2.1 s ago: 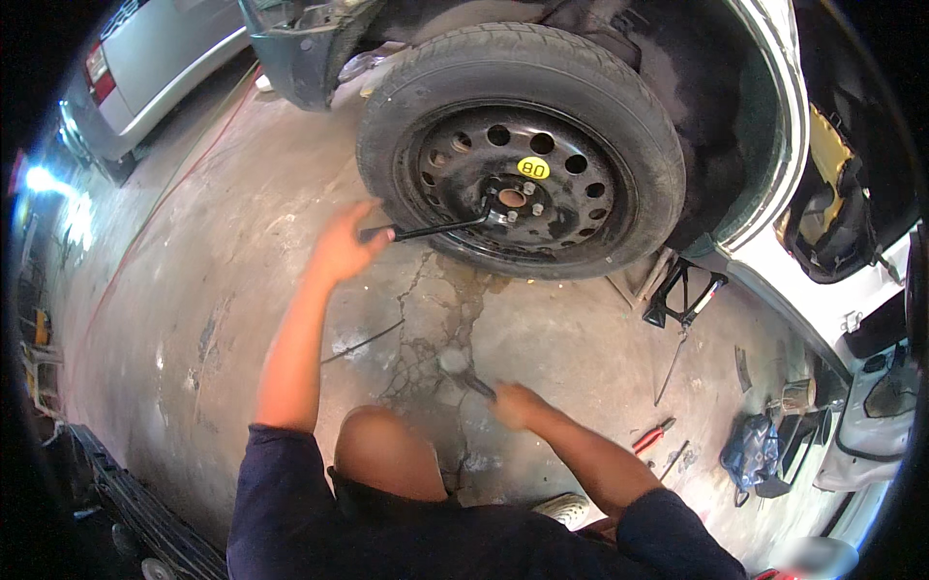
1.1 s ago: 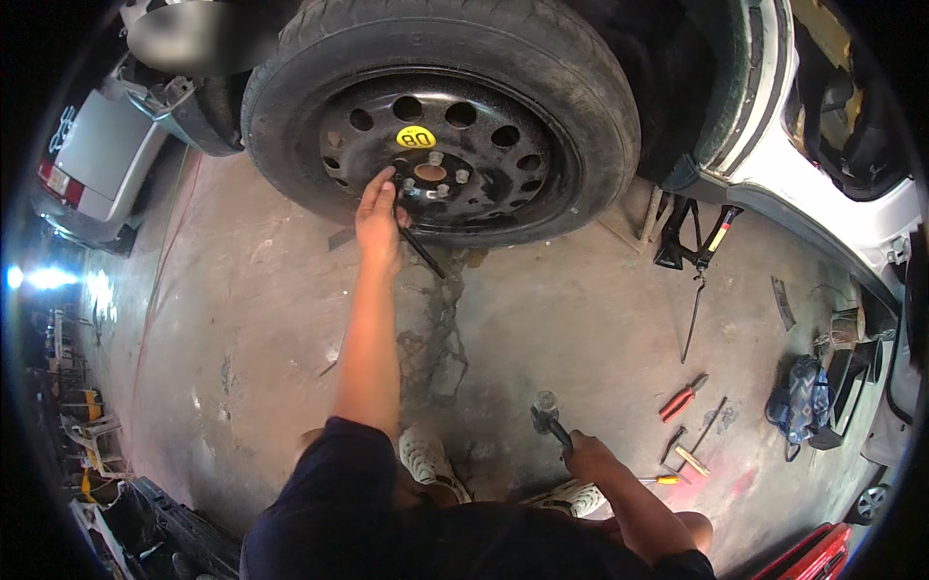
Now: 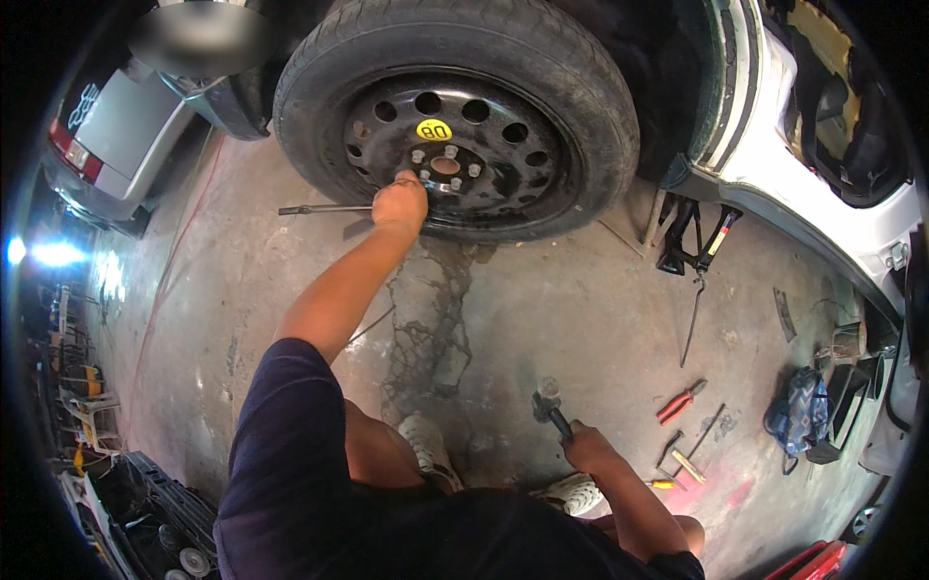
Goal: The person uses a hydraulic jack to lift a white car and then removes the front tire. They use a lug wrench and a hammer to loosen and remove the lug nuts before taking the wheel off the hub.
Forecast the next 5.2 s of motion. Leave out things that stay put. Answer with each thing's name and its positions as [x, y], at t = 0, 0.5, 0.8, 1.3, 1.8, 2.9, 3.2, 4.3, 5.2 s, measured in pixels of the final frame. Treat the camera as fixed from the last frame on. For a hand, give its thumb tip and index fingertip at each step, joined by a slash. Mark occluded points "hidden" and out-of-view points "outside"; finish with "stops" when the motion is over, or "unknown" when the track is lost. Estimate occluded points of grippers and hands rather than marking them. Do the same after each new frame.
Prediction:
black L-shaped lug wrench: [348, 209] [365, 218] [348, 208] [326, 234] [307, 239] [326, 242] [380, 236] [376, 227] [364, 228]
sledgehammer with orange and black handle: [560, 423] [568, 415] [553, 419] [506, 436] [258, 283] [293, 268] [288, 280] [560, 429] [524, 424]
left hand: [409, 189]/[400, 187] [421, 194]/[413, 191] [411, 201]/[401, 189] [379, 220]/[367, 206] [344, 237]/[339, 220] [344, 229]/[343, 221] [362, 199]/[382, 201] [436, 224]/[430, 204] [418, 224]/[415, 218]
right hand: [564, 440]/[573, 434] [571, 431]/[580, 426] [555, 436]/[564, 433] [507, 453]/[516, 454] [253, 295]/[273, 276] [307, 247]/[314, 243] [287, 295]/[300, 290] [555, 446]/[565, 446] [520, 441]/[530, 446]

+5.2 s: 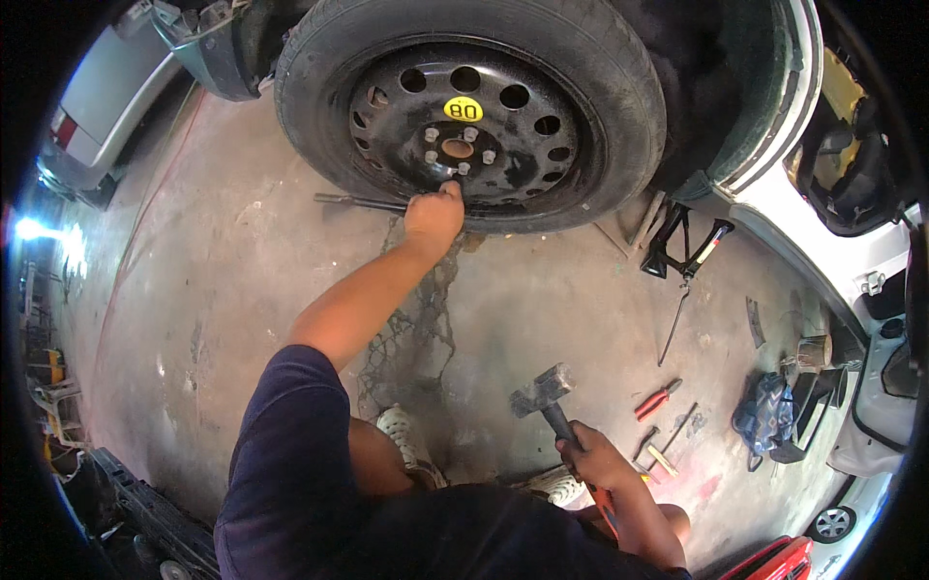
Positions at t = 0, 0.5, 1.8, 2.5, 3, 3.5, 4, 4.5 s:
black L-shaped lug wrench: [380, 204] [392, 197] [350, 233] [323, 250] [332, 255] [402, 223] [353, 261] hidden
sledgehammer with orange and black handle: [562, 429] [595, 419] [457, 321] [258, 237] [294, 270] [411, 301] [279, 284] [379, 272]
left hand: [446, 206]/[441, 199] [462, 199]/[458, 191] [412, 214]/[409, 213] [372, 227]/[367, 220] [372, 225]/[368, 221] [392, 228]/[385, 235] [431, 239]/[402, 214] [407, 244]/[384, 211]
right hand: [560, 448]/[567, 451] [588, 429]/[595, 435] [459, 345]/[468, 329] [256, 247]/[269, 238] [308, 277]/[320, 269] [408, 319]/[424, 318] [289, 311]/[301, 295] [349, 286]/[359, 282]

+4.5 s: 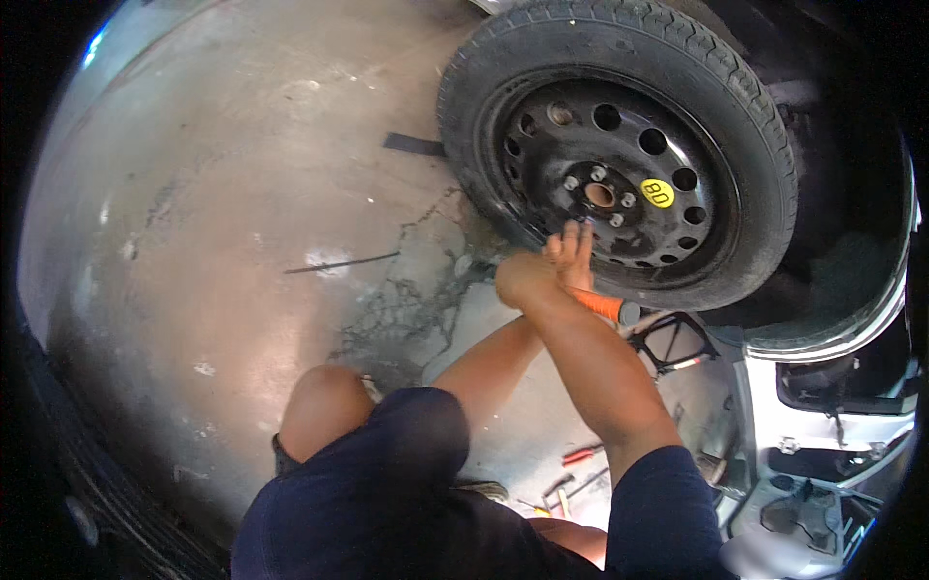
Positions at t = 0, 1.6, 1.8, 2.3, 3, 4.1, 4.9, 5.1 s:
black L-shaped lug wrench: hidden [522, 170] [522, 168] [533, 167] [505, 181] [569, 244] [510, 318] [466, 410]
sledgehammer with orange and black handle: [559, 289] [533, 447] [530, 444] [649, 360] [598, 231] [550, 401] [551, 346] [551, 346]
left hand: [584, 272]/[584, 227] [692, 300]/[698, 276] [692, 300]/[697, 276] [677, 289]/[678, 277] [653, 265]/[649, 266] [698, 307]/[696, 309] [637, 393]/[621, 371] [704, 351]/[686, 327]
right hand: [512, 282]/[513, 278] [658, 503]/[653, 502] [654, 504]/[649, 503] [770, 452]/[757, 445] [723, 326]/[709, 331] [707, 456]/[698, 453] [647, 484]/[645, 466] [665, 492]/[661, 475]

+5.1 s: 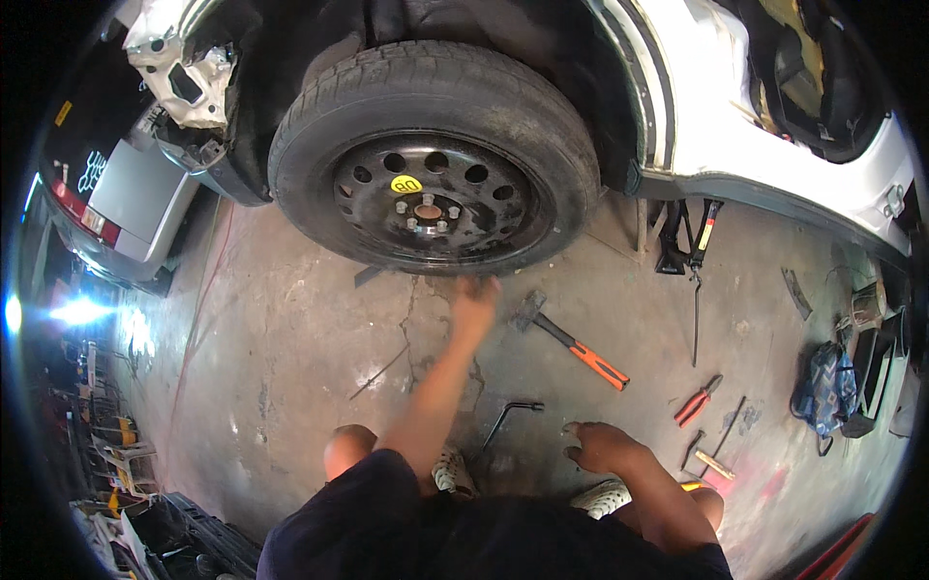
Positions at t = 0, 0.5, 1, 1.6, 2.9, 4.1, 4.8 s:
left hand: [496, 284]/[471, 280] [439, 198]/[456, 204] [441, 211]/[452, 218] [397, 222]/[417, 229] [389, 233]/[411, 239] stops
right hand: [571, 451]/[573, 431] [602, 448]/[597, 431] [612, 460]/[603, 442] [563, 489]/[565, 463] [548, 501]/[548, 472] stops

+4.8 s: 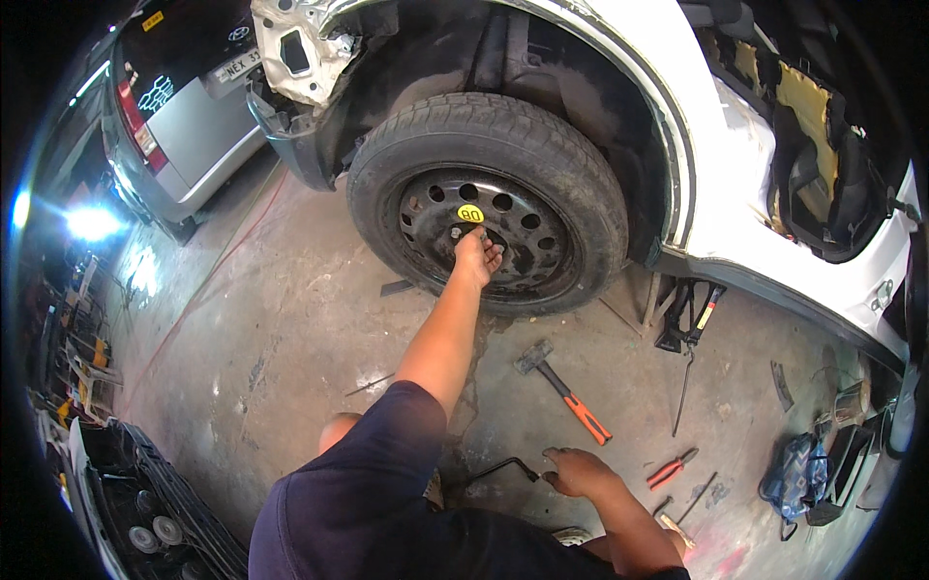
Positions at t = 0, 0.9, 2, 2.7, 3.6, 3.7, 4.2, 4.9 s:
silver lug nut: [480, 232] [478, 229] [481, 231] [478, 231] [477, 237] [478, 239] [469, 250] [453, 261]
left hand: [472, 229]/[489, 238] [469, 230]/[488, 235] [471, 229]/[491, 235] [468, 230]/[487, 235] [470, 231]/[488, 237] [475, 235]/[488, 241] [459, 254]/[464, 249] [446, 246]/[452, 246]
right hand: [548, 477]/[550, 454] [545, 471]/[546, 449] [545, 474]/[546, 452] [542, 471]/[544, 449] [541, 472]/[541, 449] [541, 473]/[542, 450] [541, 467]/[541, 444] [523, 460]/[525, 441]

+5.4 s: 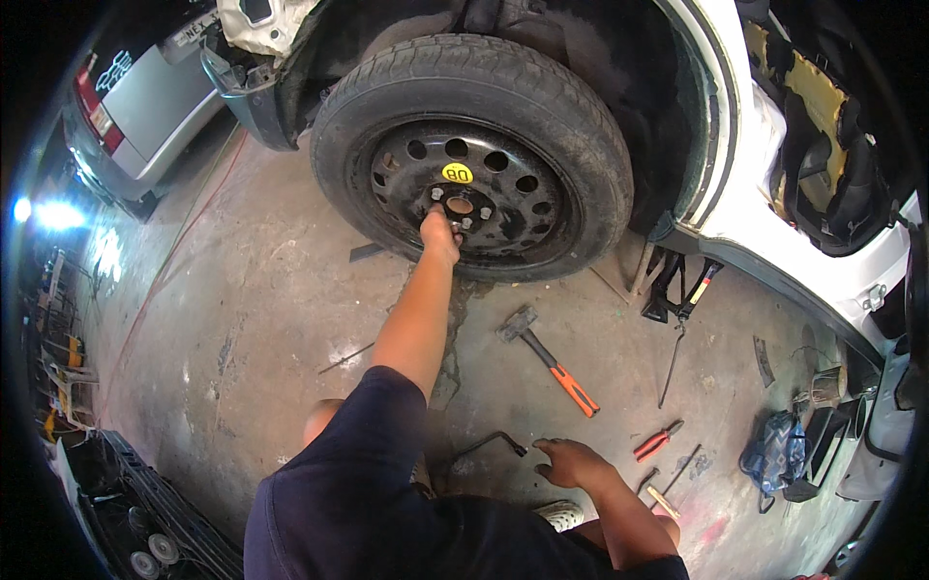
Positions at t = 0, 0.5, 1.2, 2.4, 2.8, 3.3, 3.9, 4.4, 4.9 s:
silver lug nut: [437, 210] [419, 211] [385, 209] [388, 208] [384, 209] stops
left hand: [429, 206]/[450, 215] [421, 208]/[431, 215] [383, 205]/[397, 210] [381, 205]/[398, 210] [380, 209]/[393, 212] stops
right hand: [539, 469]/[537, 445] [503, 413]/[509, 402] [428, 206]/[415, 214] [425, 206]/[411, 213] stops

